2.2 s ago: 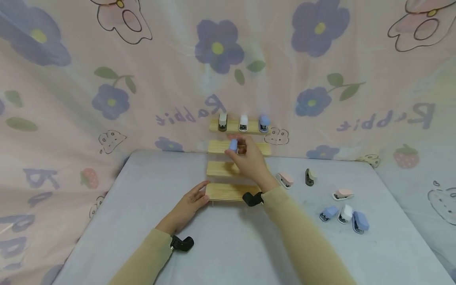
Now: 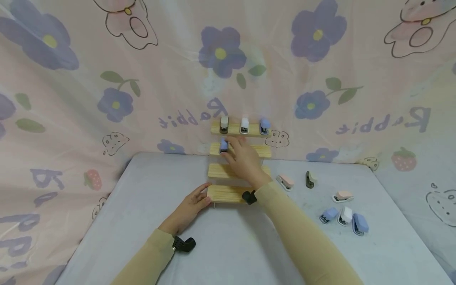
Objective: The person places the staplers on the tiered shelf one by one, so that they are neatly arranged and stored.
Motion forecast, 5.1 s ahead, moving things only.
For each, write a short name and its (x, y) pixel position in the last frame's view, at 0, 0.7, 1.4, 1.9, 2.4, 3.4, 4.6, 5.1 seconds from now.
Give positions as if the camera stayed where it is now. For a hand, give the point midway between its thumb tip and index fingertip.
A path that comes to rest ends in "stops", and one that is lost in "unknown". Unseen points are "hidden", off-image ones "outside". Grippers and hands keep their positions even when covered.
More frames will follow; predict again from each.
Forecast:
right hand: (225, 145) (223, 146) (250, 168) (285, 181) stops

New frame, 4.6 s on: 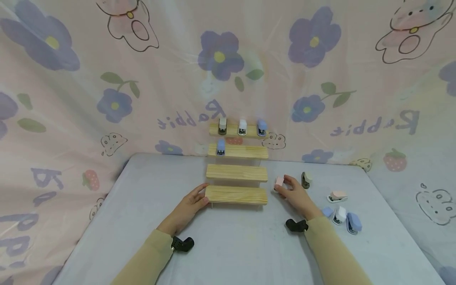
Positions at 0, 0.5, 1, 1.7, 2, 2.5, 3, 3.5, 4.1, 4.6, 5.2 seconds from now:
pink mini stapler: (279, 184) (279, 183) (279, 183) (279, 184) (279, 185) (292, 176) (285, 168) (275, 164) (251, 154) (243, 150) (243, 150)
right hand: (283, 182) (283, 181) (282, 181) (281, 183) (282, 184) (293, 175) (286, 168) (275, 163) (253, 153) (244, 150) (244, 152)

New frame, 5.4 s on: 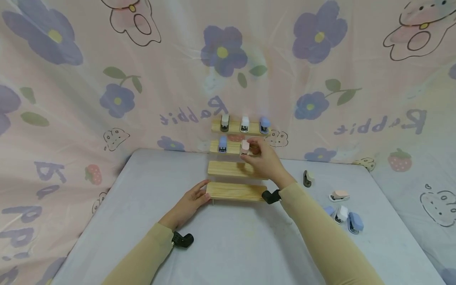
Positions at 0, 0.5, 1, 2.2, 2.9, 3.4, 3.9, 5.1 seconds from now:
right hand: (246, 149) (245, 145) (244, 144) (268, 156) (296, 165) (304, 165) (311, 165) (312, 173)

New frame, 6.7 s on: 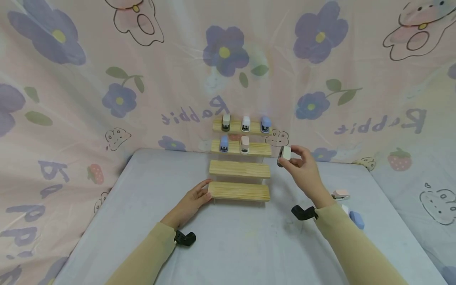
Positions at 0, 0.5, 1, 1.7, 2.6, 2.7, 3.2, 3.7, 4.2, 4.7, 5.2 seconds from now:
gray-green mini stapler: (284, 155) (272, 150) (268, 148) stops
right hand: (288, 153) (274, 148) (270, 147) (268, 149) (267, 146) (268, 147) (289, 158) (319, 171) (341, 179) (348, 186) (347, 191)

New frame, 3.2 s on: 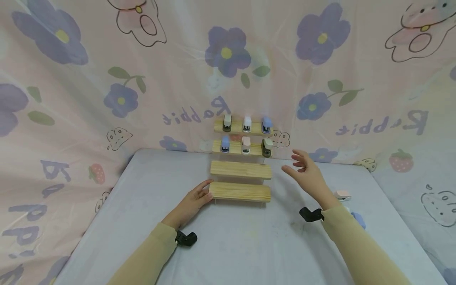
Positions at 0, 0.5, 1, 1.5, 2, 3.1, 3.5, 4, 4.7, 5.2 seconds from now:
pink mini stapler: (343, 196) (343, 196) (343, 196) (343, 196) (336, 197) (327, 176) (312, 172) (298, 168) (273, 170) (251, 171)
right hand: (291, 159) (320, 171) (342, 180) (349, 187) (348, 192) (330, 174) (316, 170) (300, 167) (274, 168) (253, 169)

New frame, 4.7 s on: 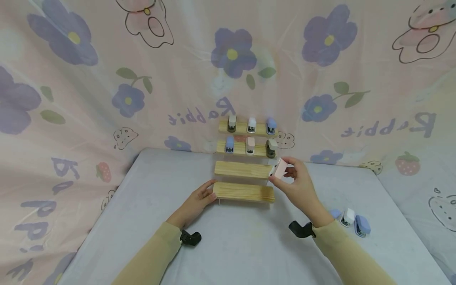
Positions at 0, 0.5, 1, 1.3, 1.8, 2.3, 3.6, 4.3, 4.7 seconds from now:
pink mini stapler: (279, 169) (256, 170) (238, 171) (232, 169) (229, 167) stops
right hand: (278, 169) (257, 170) (238, 171) (232, 169) (228, 168) (229, 169) (228, 165) (229, 166) (246, 176)

